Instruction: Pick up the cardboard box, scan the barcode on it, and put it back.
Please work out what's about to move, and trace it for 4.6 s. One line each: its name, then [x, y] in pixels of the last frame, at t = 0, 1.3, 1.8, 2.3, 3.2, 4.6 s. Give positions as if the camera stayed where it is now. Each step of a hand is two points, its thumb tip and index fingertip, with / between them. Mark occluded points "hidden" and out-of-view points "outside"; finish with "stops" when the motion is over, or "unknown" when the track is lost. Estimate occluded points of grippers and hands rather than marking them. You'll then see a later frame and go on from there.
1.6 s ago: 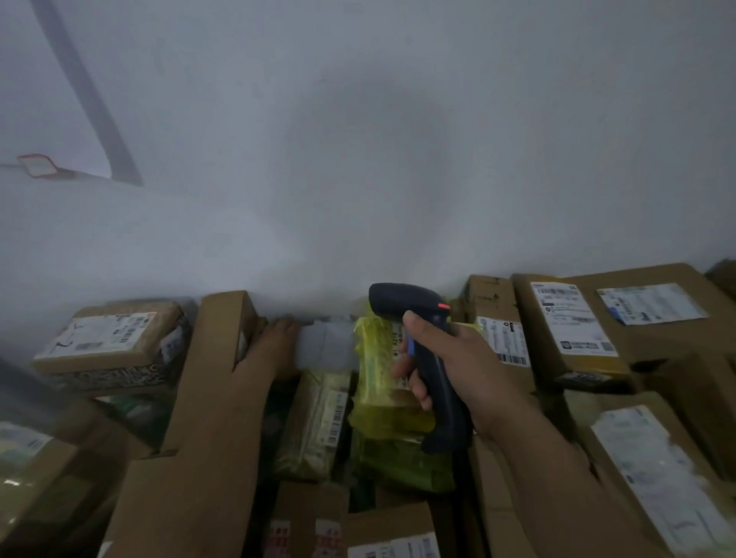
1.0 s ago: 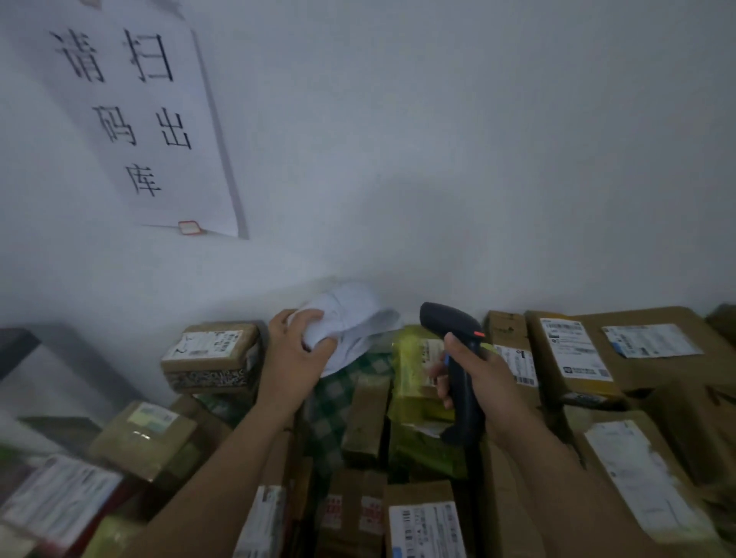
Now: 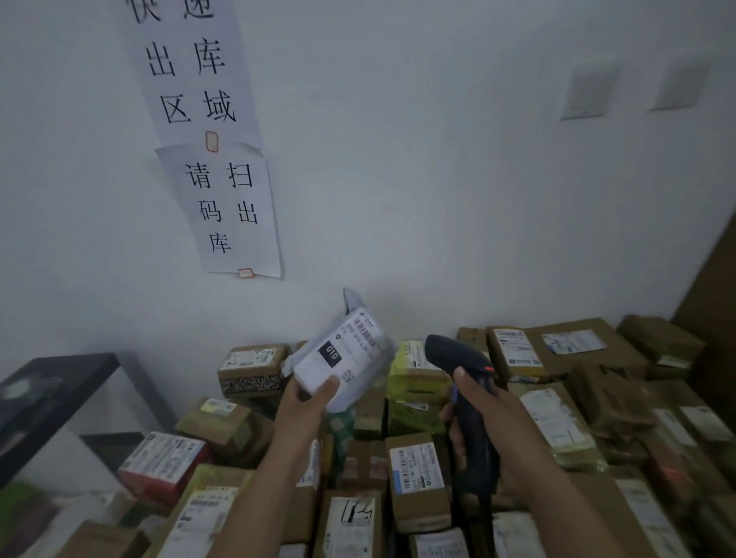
black handheld barcode scanner: [469, 397] [447, 389] [420, 321] [421, 339] [423, 341] [429, 338]
gray-white plastic mailer: [342, 357] [325, 377] [348, 342] [360, 360] [372, 370] [361, 350]
left hand: [337, 380]/[322, 362] [323, 396]/[308, 390] [348, 355]/[340, 345] [367, 375]/[363, 358] [365, 366]/[366, 353] [400, 346]/[395, 334]
right hand: [453, 374]/[445, 400] [427, 361]/[424, 397] [403, 306]/[410, 324] [408, 324]/[411, 350] [410, 325]/[412, 348] [415, 321]/[417, 344]

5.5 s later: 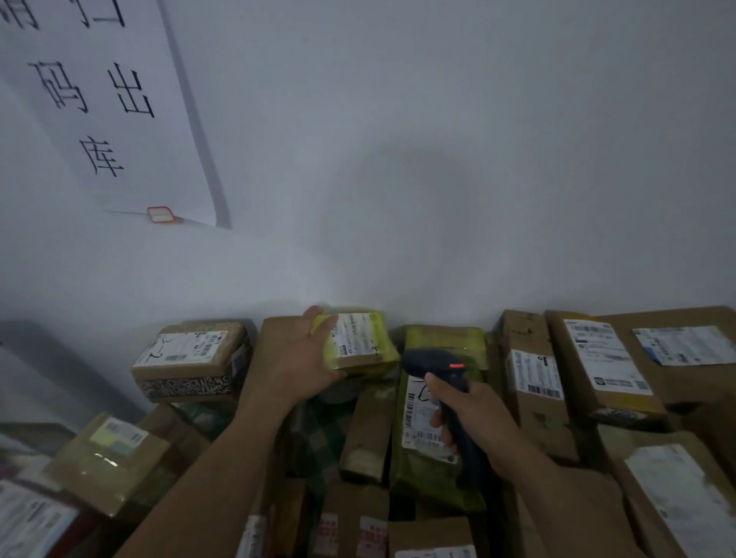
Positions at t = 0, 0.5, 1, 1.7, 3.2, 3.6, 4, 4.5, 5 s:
black handheld barcode scanner: [451, 400] [461, 407] [480, 451] outside [351, 463] [362, 511] outside outside outside
long plain-sided cardboard box: [271, 351] [271, 351] [271, 351] [271, 351] [267, 363] [247, 359] [226, 499] [226, 495] [241, 488]
left hand: [351, 373]/[326, 317] [350, 367]/[355, 327] [310, 433]/[296, 393] outside [276, 416]/[231, 401] [207, 396]/[193, 392] [91, 542]/[94, 514] outside/[94, 522] outside/[119, 500]
right hand: [424, 376]/[430, 405] [436, 379]/[441, 411] [429, 418]/[447, 461] outside [327, 444]/[336, 490] [319, 480]/[331, 523] outside outside outside

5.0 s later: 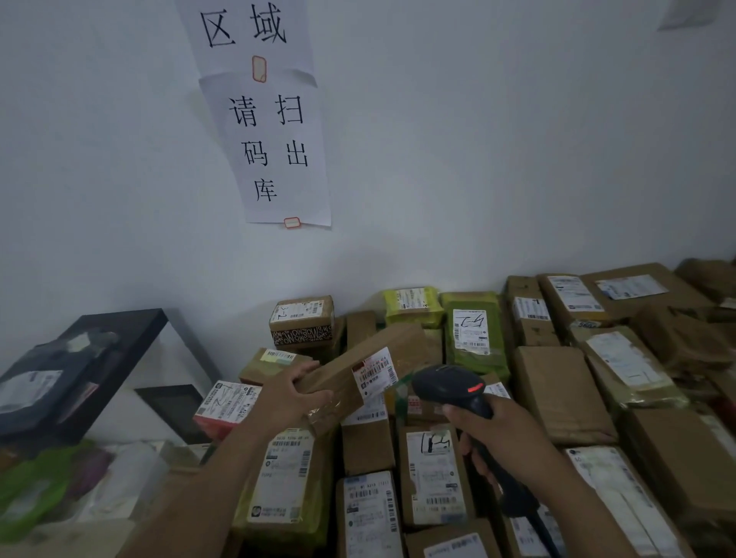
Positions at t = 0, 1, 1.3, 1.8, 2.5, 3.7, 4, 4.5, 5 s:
black handheld barcode scanner: [476, 421] [490, 302] [460, 313] [456, 327] [494, 423] [459, 535] [431, 548] outside [423, 505]
long plain-sided cardboard box: [365, 372] [493, 309] stops
cardboard box with red tape: [366, 428] [366, 428] [361, 410] [369, 385] [378, 416] [273, 491] [230, 504] [219, 512] [243, 509]
left hand: [330, 392]/[320, 358] [457, 327]/[442, 307] [374, 351]/[341, 332] [380, 353]/[324, 326] [336, 396]/[287, 398] [233, 471]/[205, 444] [198, 454]/[176, 429] [196, 455]/[172, 430] [221, 472]/[193, 432]
right hand: [443, 408]/[454, 431] [475, 286]/[475, 306] [441, 295]/[445, 311] [434, 312]/[440, 330] [458, 403]/[464, 416] [416, 544]/[432, 536] outside/[401, 530] outside [386, 528]/[395, 507]

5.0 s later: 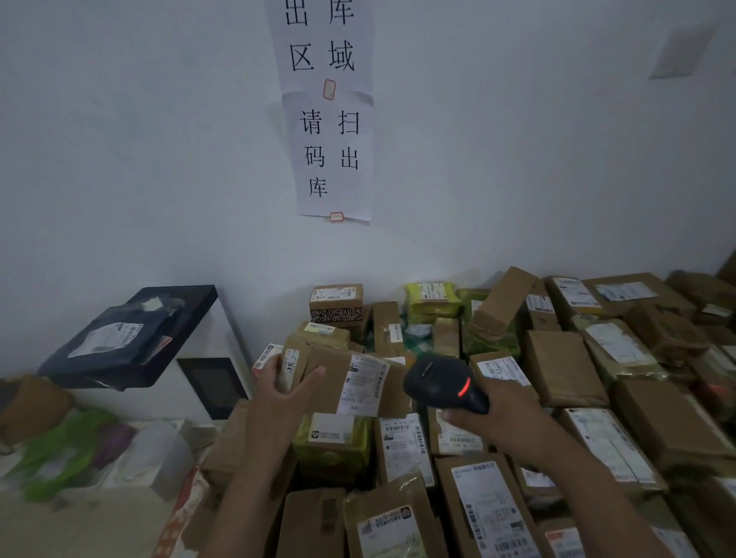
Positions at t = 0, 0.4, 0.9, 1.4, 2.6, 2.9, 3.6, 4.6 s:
black handheld barcode scanner: [466, 398] [578, 360] [528, 324] [479, 308] [488, 319] [486, 330] [485, 329] [507, 312]
cardboard box with red tape: [347, 382] [467, 346] [522, 354] [517, 341] stops
slim cardboard box with small label: [388, 328] [388, 328] [388, 328] [390, 324] [384, 307] [385, 306] [387, 306] [398, 297]
left hand: [321, 369]/[290, 350] [443, 386]/[404, 352] [492, 391]/[479, 350] [408, 333]/[405, 334] [381, 331]/[355, 292] [365, 344]/[351, 293] [360, 351]/[350, 295] [395, 330]/[363, 324]
right hand: [438, 414]/[445, 399] [551, 346]/[556, 369] [510, 309]/[513, 333] [468, 288]/[464, 307] [468, 298]/[469, 321] [461, 316]/[474, 340] [457, 315]/[470, 340] [501, 295]/[490, 316]

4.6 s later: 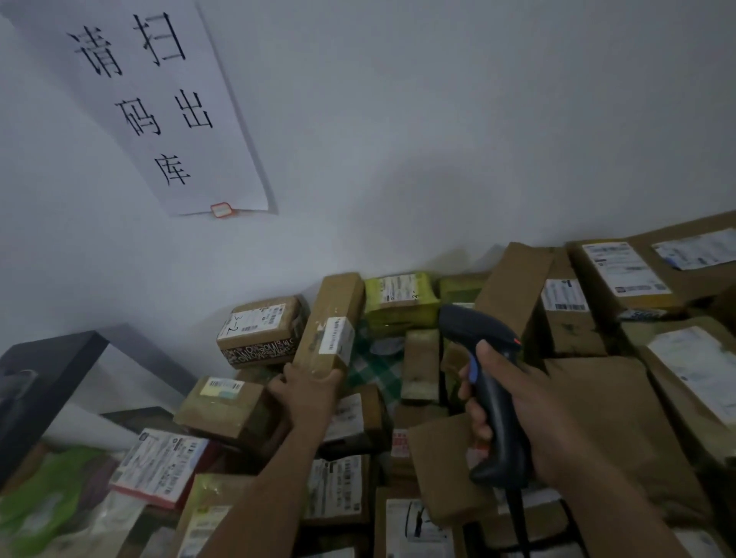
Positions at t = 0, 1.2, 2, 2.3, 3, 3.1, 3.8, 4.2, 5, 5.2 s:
black handheld barcode scanner: [491, 382] [489, 386] [495, 423] [461, 482] outside outside [520, 469] [528, 446] [448, 531] [436, 556]
slim cardboard box with small label: [331, 324] [351, 346] [332, 372] stops
small yellowish cardboard box: [351, 419] [351, 419] [357, 444] [355, 438] [320, 444] [317, 451] [334, 452] [350, 447] [330, 471] [330, 471]
large yellow-taped box: [209, 520] [209, 520] [209, 520] [209, 520] [209, 520] [209, 520] [209, 520] [209, 520] outside outside
left hand: [337, 371]/[292, 366] [368, 388]/[334, 362] [365, 477]/[345, 405] [349, 460]/[333, 403] [316, 469]/[293, 385] [317, 475]/[292, 389] [321, 471]/[312, 401] [331, 458]/[333, 408] [284, 491]/[286, 481] [277, 504]/[283, 496]
right hand: [474, 350]/[460, 387] [466, 351]/[458, 388] [468, 392]/[462, 420] [418, 447]/[431, 476] [394, 520]/outside [385, 525]/outside [471, 424]/[484, 476] [489, 408]/[498, 447] [398, 497]/[425, 544] [385, 527]/outside

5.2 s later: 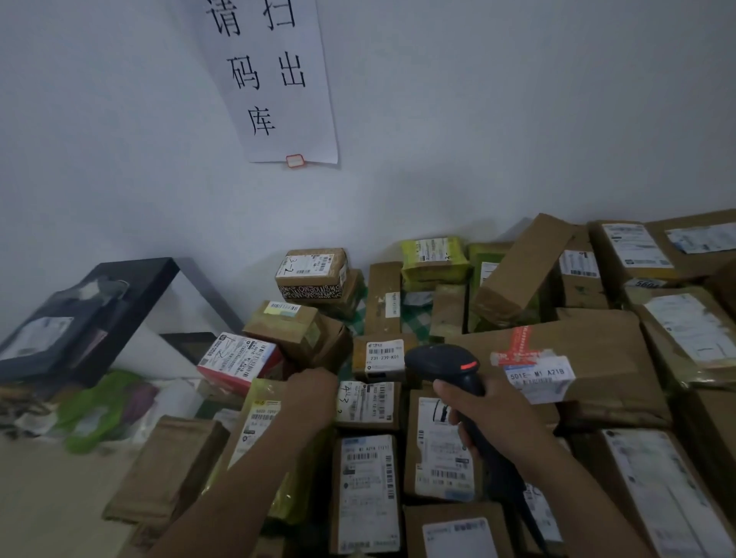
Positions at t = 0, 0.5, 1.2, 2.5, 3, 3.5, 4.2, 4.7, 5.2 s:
black handheld barcode scanner: [468, 403] [471, 405] [469, 398] [481, 417] [479, 407] [464, 406] [539, 331] [534, 338] [529, 341]
small cardboard box with two labels: [368, 404] [375, 404] [379, 337] [343, 356] [363, 362] [377, 373] [381, 364] [381, 386] [383, 391]
left hand: [332, 392]/[335, 390] [384, 423]/[383, 382] [403, 359]/[358, 326] [361, 385]/[298, 346] [364, 388]/[329, 349] [420, 418]/[379, 366] [370, 391]/[367, 332] [362, 417]/[369, 351] [369, 418]/[379, 359]
right hand: [434, 382]/[450, 412] [439, 384]/[450, 415] [440, 376]/[441, 401] [449, 398]/[451, 415] [453, 390]/[441, 382] [443, 377]/[427, 384] [522, 303]/[512, 330] [515, 309]/[507, 340] [508, 309]/[504, 338]

